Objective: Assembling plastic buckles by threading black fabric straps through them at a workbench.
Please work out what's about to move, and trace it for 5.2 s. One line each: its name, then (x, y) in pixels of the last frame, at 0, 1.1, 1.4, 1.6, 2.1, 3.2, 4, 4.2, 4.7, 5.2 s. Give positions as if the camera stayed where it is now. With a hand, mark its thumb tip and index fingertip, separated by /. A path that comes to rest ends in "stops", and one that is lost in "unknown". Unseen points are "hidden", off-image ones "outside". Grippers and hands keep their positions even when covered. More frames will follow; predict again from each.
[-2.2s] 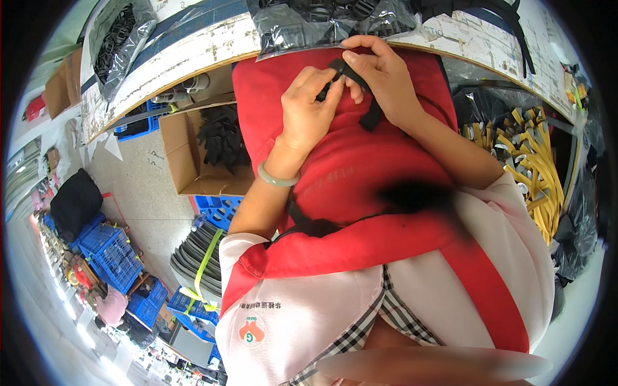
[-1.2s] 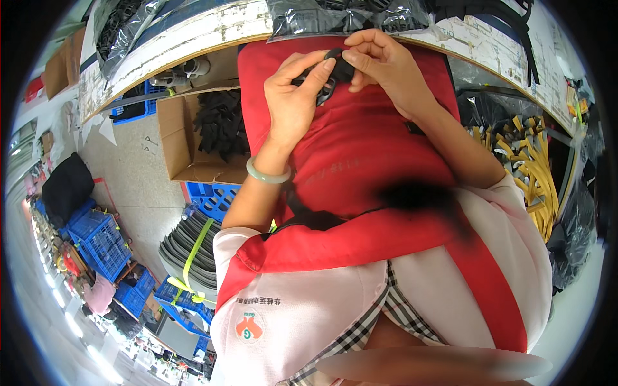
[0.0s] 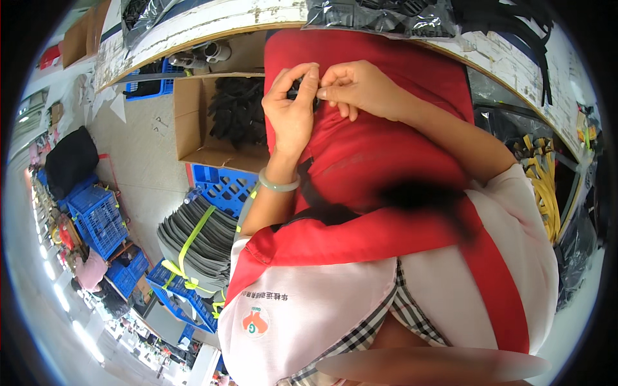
black fabric strap: hidden hidden hidden hidden hidden (410, 87) (390, 95) (393, 90) (380, 81) (357, 91)
handful of black plastic buckles: (299, 94) (335, 99) (327, 91) (331, 101) (354, 82) (357, 70) (347, 75) (353, 92) (343, 71) (327, 91)
black plastic buckle: hidden hidden (357, 104) (369, 82) (373, 84) (384, 59) (379, 59) (374, 63) (372, 61) (357, 80)
left hand: (312, 74)/(312, 68) (341, 84)/(346, 96) (330, 75)/(340, 76) (337, 81)/(347, 73) (369, 87)/(376, 76) (381, 69)/(382, 66) (374, 72)/(374, 66) (366, 64)/(374, 65) (369, 69)/(370, 62) (343, 85)/(348, 78)
right hand: (320, 93)/(325, 98) (354, 101)/(345, 109) (364, 99)/(354, 98) (375, 78)/(365, 75) (401, 70)/(395, 67) (406, 71)/(402, 80) (392, 62)/(383, 66) (389, 72)/(388, 68) (382, 74)/(393, 88) (367, 69)/(368, 81)

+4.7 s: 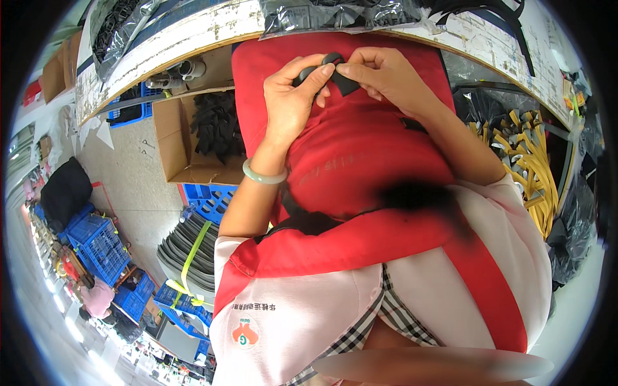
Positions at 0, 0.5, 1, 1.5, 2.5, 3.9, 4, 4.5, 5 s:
black fabric strap: (343, 80) (320, 95) hidden hidden hidden hidden hidden hidden hidden
black fabric strap: hidden hidden hidden hidden hidden (357, 98) (356, 96) (336, 82) (329, 90)
handful of black plastic buckles: (304, 76) (289, 100) (250, 133) (286, 111) (304, 106) (308, 97) (303, 97) (309, 102) (301, 105)
black plastic buckle: (332, 61) (318, 83) hidden hidden hidden hidden hidden hidden hidden
black plastic buckle: hidden hidden hidden (294, 85) (314, 79) (325, 70) (325, 71) (319, 76) (320, 79)
left hand: (330, 70)/(330, 62) (304, 92)/(309, 83) (230, 107)/(242, 98) (279, 85)/(294, 75) (308, 79)/(317, 78) (321, 83)/(319, 73) (321, 85)/(320, 74) (312, 71)/(319, 71) (316, 83)/(317, 72)
right hand: (344, 73)/(358, 85) (327, 70)/(330, 82) (273, 114)/(272, 114) (302, 88)/(311, 101) (365, 66)/(358, 58) (337, 62)/(328, 69) (337, 63)/(324, 70) (337, 73)/(331, 70) (335, 64)/(334, 71)

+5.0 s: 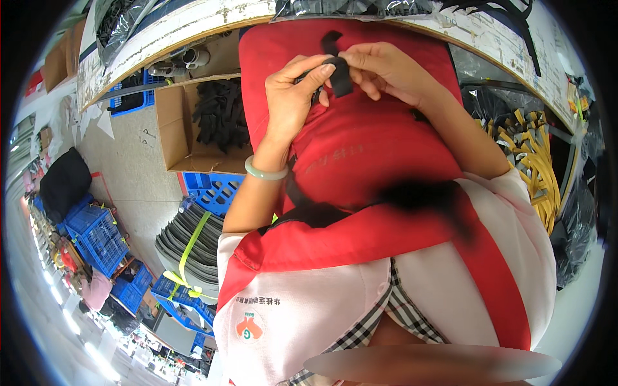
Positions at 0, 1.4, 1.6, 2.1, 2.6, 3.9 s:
black fabric strap: hidden hidden hidden (385, 81) (378, 81) (360, 78)
handful of black plastic buckles: (311, 89) (310, 81) (315, 84) (317, 69) (310, 71) (317, 89)
black plastic buckle: hidden (319, 61) (322, 61) (344, 54) (338, 49) (332, 57)
left hand: (328, 67)/(328, 57) (313, 57)/(315, 55) (320, 63)/(322, 56) (347, 63)/(346, 54) (339, 63)/(336, 54) (325, 59)/(332, 58)
right hand: (347, 50)/(345, 57) (408, 25)/(406, 18) (482, 15)/(484, 12) (367, 59)/(367, 70) (357, 46)/(354, 56) (347, 54)/(340, 52)

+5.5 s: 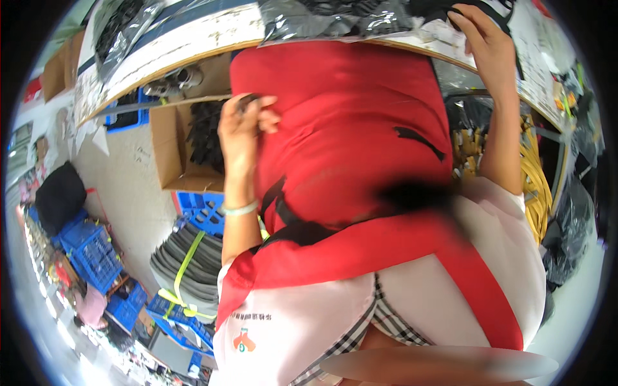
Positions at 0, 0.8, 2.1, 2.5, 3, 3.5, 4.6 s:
black fabric strap: hidden (329, 99) (400, 94) (317, 99) (319, 101) (285, 99) hidden
handful of black plastic buckles: (247, 103) (285, 128) (294, 127) (292, 124) hidden hidden hidden
black plastic buckle: hidden (292, 104) (305, 95) (302, 98) (304, 86) (283, 124) hidden
left hand: (252, 107)/(250, 99) (283, 97)/(300, 90) (289, 92)/(304, 90) (291, 90)/(301, 91) (299, 90)/(303, 86) (268, 125)/(273, 118) (283, 101)/(290, 94)
right hand: (444, 24)/(442, 20) (317, 87)/(316, 98) (312, 85)/(306, 85) (313, 90)/(306, 85) (314, 91)/(315, 84) (316, 73)/(317, 81) (309, 95)/(310, 101)

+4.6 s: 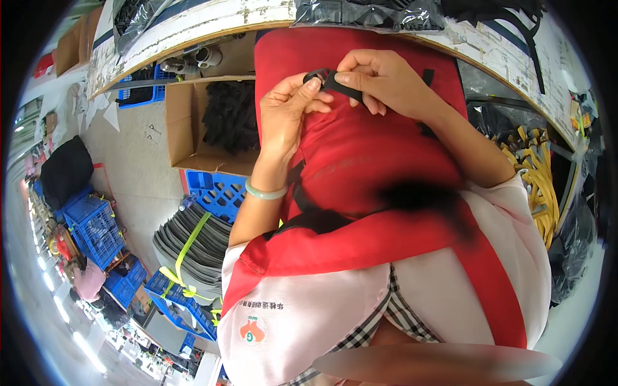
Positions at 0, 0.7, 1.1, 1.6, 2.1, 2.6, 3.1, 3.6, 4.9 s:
black fabric strap: (350, 91) (353, 97) (351, 98) (346, 83) (342, 75) (284, 101) hidden hidden hidden
handful of black plastic buckles: hidden hidden hidden hidden hidden hidden hidden outside (354, 87)
black plastic buckle: (317, 79) (328, 72) (330, 65) (327, 68) (333, 63) (247, 124) hidden hidden hidden
left hand: (314, 82)/(320, 76) (332, 85)/(334, 75) (326, 78)/(328, 63) (318, 73)/(324, 68) (330, 73)/(330, 61) (237, 124)/(239, 111) (318, 23)/(314, 5) outside (355, 53)/(371, 75)
right hand: (342, 78)/(341, 85) (344, 64)/(343, 80) (351, 54)/(345, 68) (340, 72)/(334, 69) (345, 64)/(342, 56) (354, 44)/(349, 51) (344, 82)/(343, 87) (350, 84)/(350, 86) (393, 77)/(396, 79)

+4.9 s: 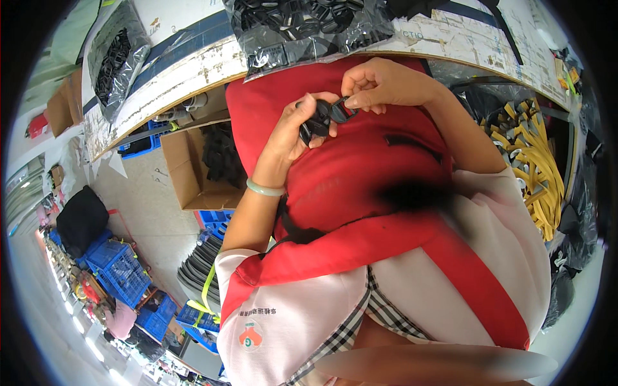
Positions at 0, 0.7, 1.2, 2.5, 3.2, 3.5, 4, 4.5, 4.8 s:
black fabric strap: hidden hidden hidden (360, 129) (370, 122) (360, 126) (359, 121) (317, 107) (309, 109)
handful of black plastic buckles: (317, 123) (326, 135) (315, 134) (305, 135) (296, 115) (295, 117) (291, 127) (282, 114) (280, 120)
black plastic buckle: (343, 109) (347, 119) (330, 109) (314, 96) (317, 94) (311, 91) (314, 91) (303, 95) (305, 99)
left hand: (310, 90)/(331, 105) (336, 115)/(339, 127) (315, 107)/(330, 116) (305, 101)/(319, 105) (315, 104)/(317, 100) (312, 104)/(307, 97) (307, 103)/(308, 102) (295, 98)/(301, 97) (300, 108)/(301, 101)
right hand: (348, 106)/(355, 105) (344, 106)/(350, 108) (442, 18)/(439, 9) (329, 106)/(331, 109) (329, 94)/(332, 101) (323, 87)/(323, 95) (321, 88)/(315, 92) (322, 99)/(323, 93) (314, 90)/(316, 93)

